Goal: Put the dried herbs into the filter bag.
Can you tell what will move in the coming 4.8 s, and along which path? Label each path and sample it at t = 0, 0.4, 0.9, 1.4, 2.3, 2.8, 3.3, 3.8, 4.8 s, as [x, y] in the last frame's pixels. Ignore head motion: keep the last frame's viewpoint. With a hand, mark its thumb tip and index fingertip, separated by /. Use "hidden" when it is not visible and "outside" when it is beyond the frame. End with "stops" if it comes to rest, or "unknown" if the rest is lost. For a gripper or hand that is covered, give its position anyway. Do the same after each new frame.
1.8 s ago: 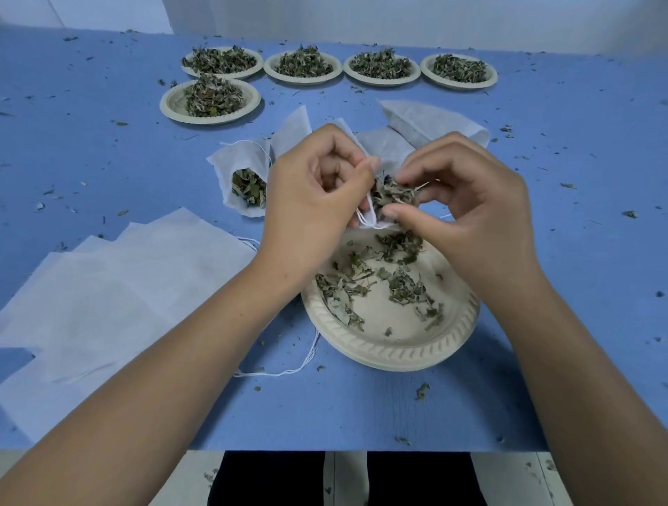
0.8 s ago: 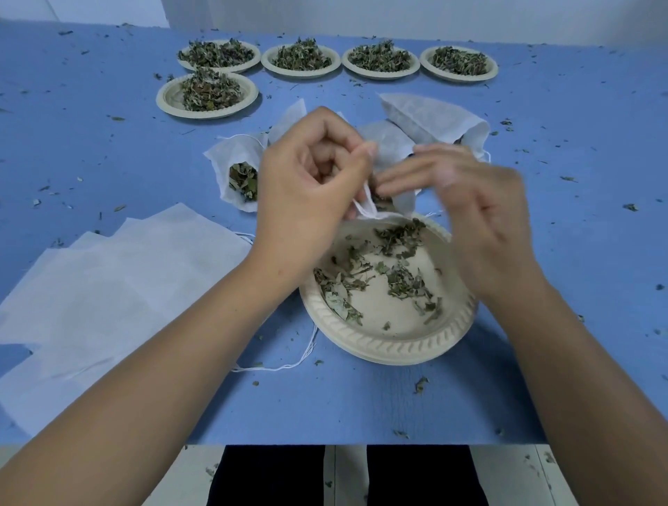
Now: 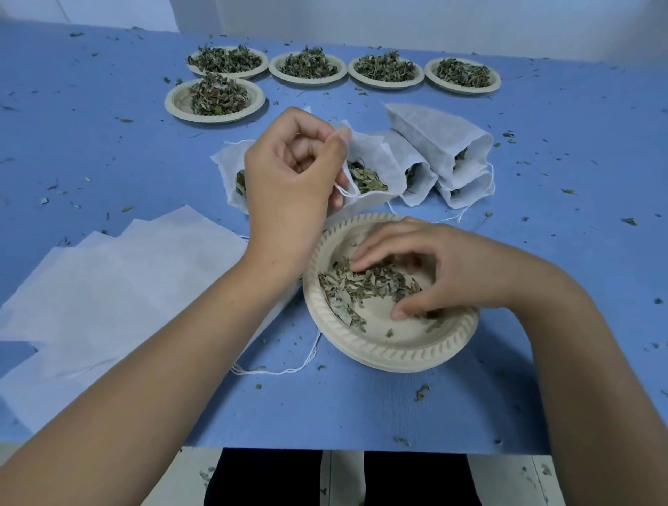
white drawstring filter bag: [365, 177] [370, 179] [374, 204] [381, 205] [383, 196] [361, 174] [364, 174] [385, 187] [377, 182]
dried herbs: [376, 284] [393, 244] [387, 215] [347, 288] [347, 288] [346, 295] [367, 286] [415, 191] [385, 204]
left hand: [340, 132]/[336, 151] [345, 136]/[341, 155] [378, 160]/[368, 177] [383, 160]/[371, 176] [386, 156]/[377, 171] [329, 124]/[325, 146] [331, 127]/[329, 146] [376, 155]/[368, 170] [358, 149]/[351, 167]
right hand: [389, 318]/[352, 274] [392, 243]/[389, 232] [384, 209]/[372, 207] [402, 192]/[390, 206] [379, 221]/[376, 227] [347, 330]/[330, 285] [360, 295]/[352, 291] [405, 200]/[404, 182] [394, 223]/[393, 200]

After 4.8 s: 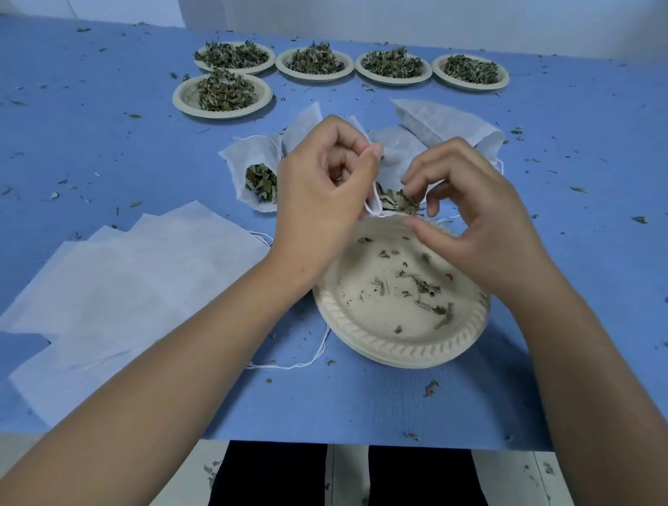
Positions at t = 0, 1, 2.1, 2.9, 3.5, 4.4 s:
dried herbs: [396, 200] [414, 285] [408, 297] [368, 309] [366, 310] [379, 286]
left hand: [370, 144]/[363, 163] [361, 141]/[357, 160] [353, 132]/[349, 152] [348, 128]/[345, 149] [351, 131]/[347, 149] [360, 139]/[354, 158]
right hand: [404, 219]/[404, 196] [383, 223]/[388, 248] [365, 244]/[365, 270] [385, 293]/[386, 295] [391, 337]/[347, 291] [375, 298]/[378, 288]

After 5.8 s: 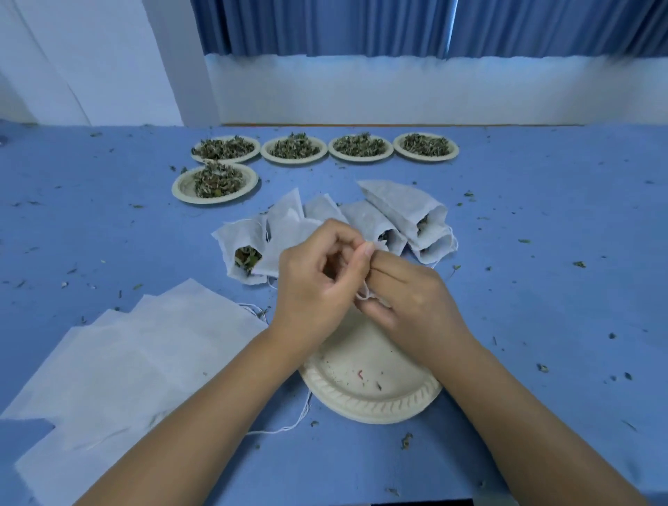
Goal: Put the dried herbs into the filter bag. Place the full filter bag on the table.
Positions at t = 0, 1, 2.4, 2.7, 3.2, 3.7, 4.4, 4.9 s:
white drawstring filter bag: [292, 240] [309, 178] [310, 247] stops
white drawstring filter bag: [198, 334] [198, 334] [198, 334] [198, 334] [179, 345] [280, 188] [376, 207] [348, 220]
beige paper plate: [215, 185] [207, 183] [299, 211] [358, 309] [373, 343] stops
dried herbs: [217, 179] [210, 179] [301, 205] [357, 302] [372, 334] [369, 340] stops
left hand: [367, 240]/[365, 251] [210, 207]/[199, 218] [242, 214]/[256, 214] [297, 306]/[298, 311] [265, 356]/[255, 363] [340, 225]/[340, 219] [330, 231]/[333, 230] [341, 244]/[345, 235]
right hand: [358, 276]/[355, 282] [307, 176]/[311, 200] [390, 200]/[369, 217] [408, 267]/[400, 268] [412, 291]/[407, 295] [331, 224]/[323, 228] [376, 232]/[377, 219] [349, 256]/[343, 238]

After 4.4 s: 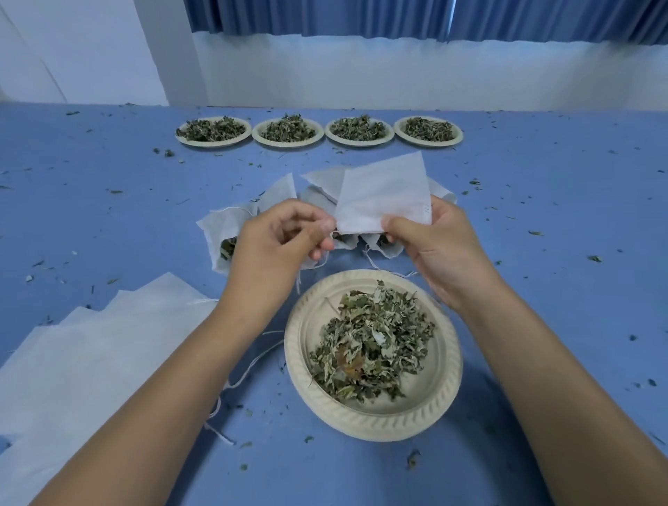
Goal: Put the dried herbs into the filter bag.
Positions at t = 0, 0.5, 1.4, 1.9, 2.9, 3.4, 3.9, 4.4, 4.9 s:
white drawstring filter bag: [383, 194] [353, 209] [352, 206] [345, 210] [347, 215] [342, 213] [292, 225] [302, 227] [349, 243]
dried herbs: [372, 343] [372, 343] [372, 343] [372, 343] [378, 289] [366, 256] [365, 266] [370, 268] [360, 266]
left hand: [328, 221]/[331, 220] [340, 236]/[345, 226] [347, 240]/[350, 221] [327, 237]/[330, 240] [333, 242]/[328, 246] [340, 245]/[331, 254] [346, 249]/[337, 259] [357, 254]/[346, 264] [347, 239]/[336, 253]
right hand: [379, 223]/[381, 208] [349, 250]/[343, 229] [360, 239]/[354, 224] [353, 245]/[359, 230] [385, 287]/[372, 275] [386, 254]/[368, 241] [367, 268]/[351, 245] [359, 261]/[358, 249] [354, 268]/[352, 248]

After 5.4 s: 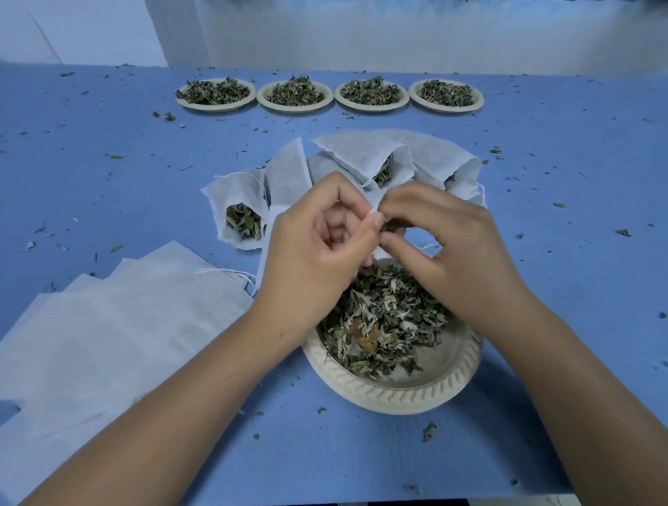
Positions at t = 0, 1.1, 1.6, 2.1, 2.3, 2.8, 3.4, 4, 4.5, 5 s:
white drawstring filter bag: [371, 221] [361, 198] [378, 222] [387, 219] [389, 223] [366, 207] [377, 223] [372, 217] [379, 231] [380, 238]
dried herbs: [391, 227] [372, 303] [414, 201] [381, 226] [391, 311] [389, 308] [407, 222] [400, 238] [392, 236] [395, 243]
left hand: [377, 213]/[366, 226] [332, 171]/[325, 194] [366, 209]/[356, 226] [369, 206]/[360, 219] [370, 205]/[359, 219] [341, 183]/[330, 203] [373, 211]/[361, 227] [360, 198]/[350, 215] [374, 213]/[361, 229] [380, 220]/[371, 235]
right hand: [379, 229]/[370, 220] [376, 309]/[365, 304] [402, 216]/[412, 193] [375, 227]/[387, 230] [417, 218]/[387, 228] [378, 324]/[369, 310] [395, 212]/[413, 192] [374, 262]/[380, 211] [380, 243]/[381, 230] [379, 237]/[381, 245]

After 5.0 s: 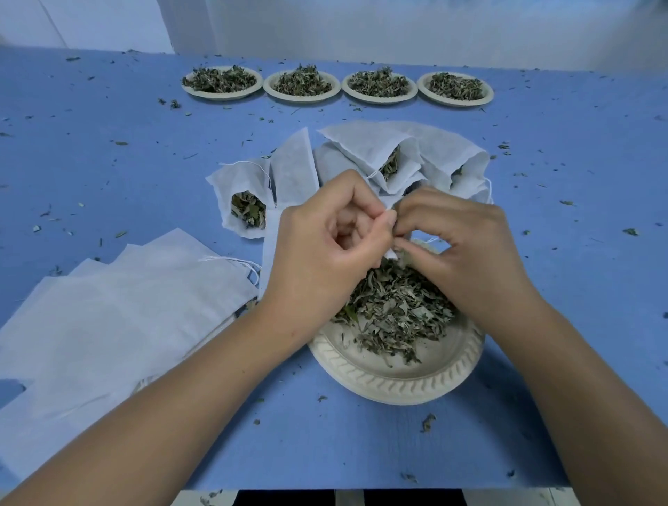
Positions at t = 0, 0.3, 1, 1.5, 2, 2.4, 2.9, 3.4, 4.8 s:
white drawstring filter bag: [386, 230] [383, 203] [389, 205] [360, 192] [363, 193] [359, 190] [380, 223] [394, 236] [385, 215]
dried herbs: [401, 235] [383, 214] [394, 302] [394, 302] [394, 274] [390, 218] [400, 222] [405, 235] [387, 308]
left hand: [387, 211]/[377, 225] [365, 187]/[353, 206] [370, 191]/[358, 208] [334, 159]/[324, 179] [342, 164]/[332, 180] [348, 177]/[339, 195] [375, 195]/[365, 211] [387, 213]/[373, 226] [372, 193]/[363, 208]
right hand: [384, 229]/[386, 237] [436, 198]/[397, 214] [445, 182]/[382, 216] [422, 193]/[414, 214] [367, 285]/[360, 264] [396, 234]/[404, 215] [410, 222]/[398, 215] [393, 216]/[388, 222] [392, 235]/[375, 235]

